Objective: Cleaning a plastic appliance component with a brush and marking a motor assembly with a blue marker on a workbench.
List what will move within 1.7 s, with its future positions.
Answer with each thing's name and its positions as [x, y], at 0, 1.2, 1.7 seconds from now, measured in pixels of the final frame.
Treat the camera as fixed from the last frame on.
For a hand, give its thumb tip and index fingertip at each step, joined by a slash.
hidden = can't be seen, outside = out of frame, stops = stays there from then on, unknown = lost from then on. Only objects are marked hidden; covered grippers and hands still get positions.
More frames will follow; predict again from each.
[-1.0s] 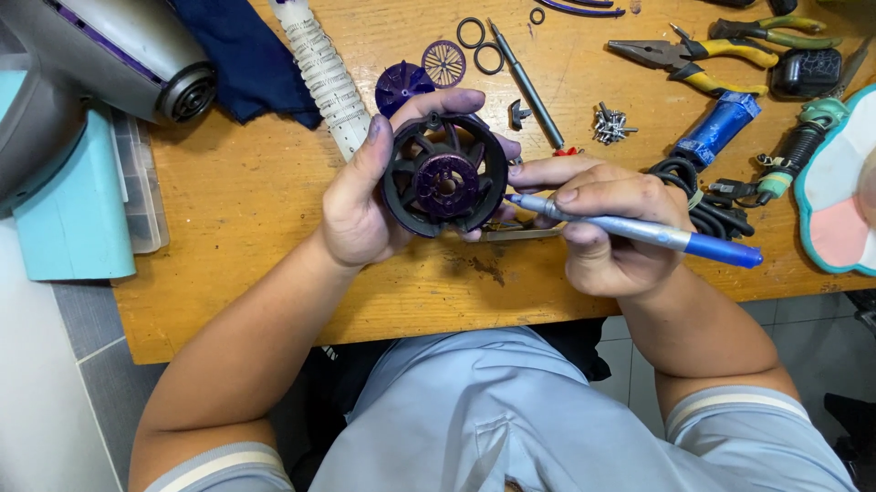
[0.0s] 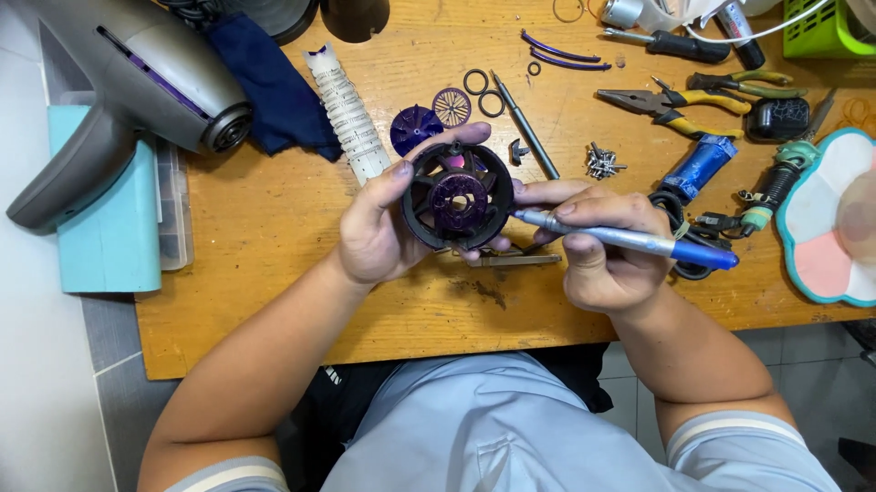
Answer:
left hand: [412, 169]/[484, 134] [411, 170]/[492, 146] [409, 165]/[495, 150]

